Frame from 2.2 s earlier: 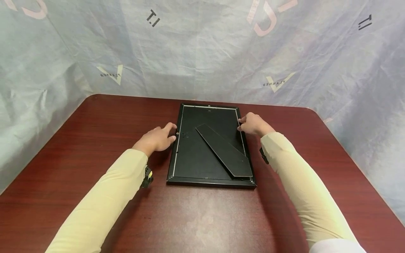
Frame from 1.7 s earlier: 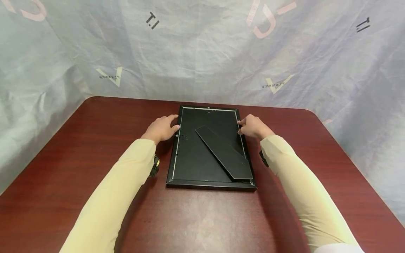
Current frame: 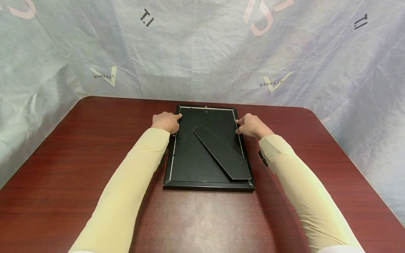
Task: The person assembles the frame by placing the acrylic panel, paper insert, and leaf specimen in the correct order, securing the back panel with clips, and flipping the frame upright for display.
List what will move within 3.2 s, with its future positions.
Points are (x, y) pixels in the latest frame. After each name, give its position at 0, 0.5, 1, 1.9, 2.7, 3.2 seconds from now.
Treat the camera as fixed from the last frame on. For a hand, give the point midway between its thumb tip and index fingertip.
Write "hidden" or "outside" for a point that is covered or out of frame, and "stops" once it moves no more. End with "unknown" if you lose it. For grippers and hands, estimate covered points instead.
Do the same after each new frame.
left hand: (180, 118) (182, 120) (180, 120) (178, 125) (177, 131) (177, 130)
right hand: (239, 127) (239, 127) (239, 127) (238, 126) (242, 133) (245, 132)

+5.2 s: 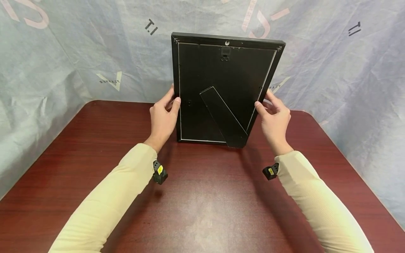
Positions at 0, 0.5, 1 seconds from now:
right hand: (262, 95) (262, 94) (257, 113)

